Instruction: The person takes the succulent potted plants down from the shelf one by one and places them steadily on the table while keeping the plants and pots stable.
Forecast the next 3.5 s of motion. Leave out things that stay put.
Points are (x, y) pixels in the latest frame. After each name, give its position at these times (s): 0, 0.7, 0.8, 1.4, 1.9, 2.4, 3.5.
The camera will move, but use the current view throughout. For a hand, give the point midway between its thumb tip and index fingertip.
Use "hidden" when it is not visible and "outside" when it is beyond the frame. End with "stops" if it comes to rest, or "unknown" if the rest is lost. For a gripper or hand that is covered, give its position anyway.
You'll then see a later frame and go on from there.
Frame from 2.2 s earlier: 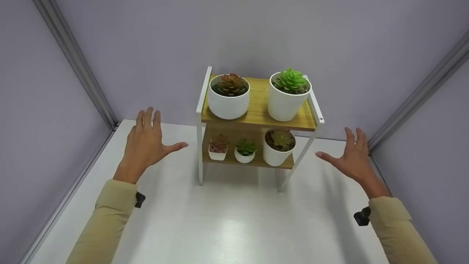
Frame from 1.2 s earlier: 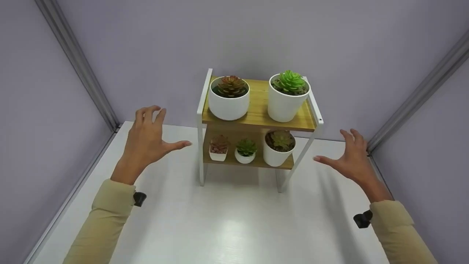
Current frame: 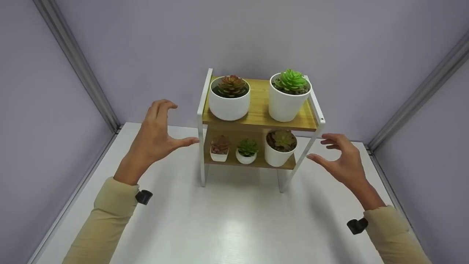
left hand: (189, 124) (193, 116) (194, 116) (197, 114) (200, 106) (205, 99) (221, 93)
right hand: (315, 146) (306, 146) (306, 145) (304, 148) (304, 148) (308, 144) (306, 143)

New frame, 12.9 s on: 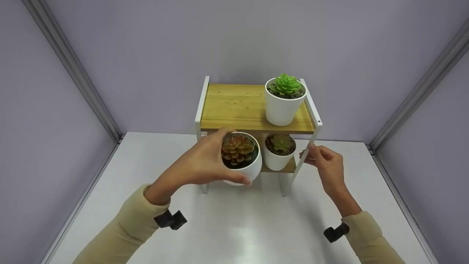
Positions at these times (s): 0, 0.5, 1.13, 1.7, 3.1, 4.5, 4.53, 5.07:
round white pot with reddish-brown succulent: (240, 157) (236, 165) (229, 170) (224, 177) (212, 188) (185, 191) (185, 191) (181, 186)
left hand: (245, 154) (240, 162) (234, 167) (228, 173) (217, 184) (192, 188) (191, 188) (186, 181)

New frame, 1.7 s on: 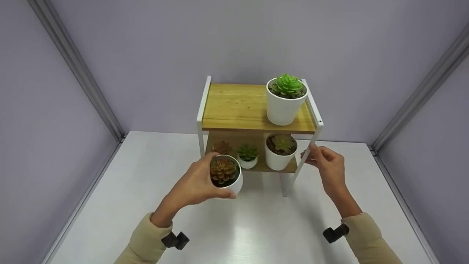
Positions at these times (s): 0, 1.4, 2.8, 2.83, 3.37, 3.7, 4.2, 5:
round white pot with reddish-brown succulent: (225, 176) (213, 187) (187, 190) (186, 190) (182, 185) (183, 180) (184, 176) (185, 168)
left hand: (229, 172) (218, 183) (193, 187) (192, 187) (187, 180) (187, 176) (188, 172) (189, 163)

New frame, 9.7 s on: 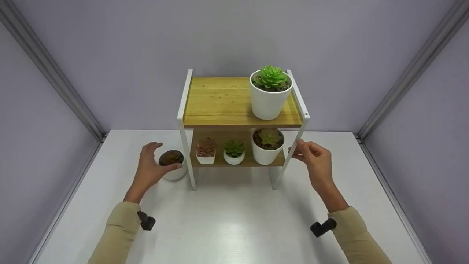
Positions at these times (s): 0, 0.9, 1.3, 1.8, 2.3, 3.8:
left hand: (173, 153) (182, 147) (184, 145) (185, 141) (187, 139) (190, 141)
right hand: (295, 143) (303, 142) (310, 138) (317, 133) (321, 127) (308, 101)

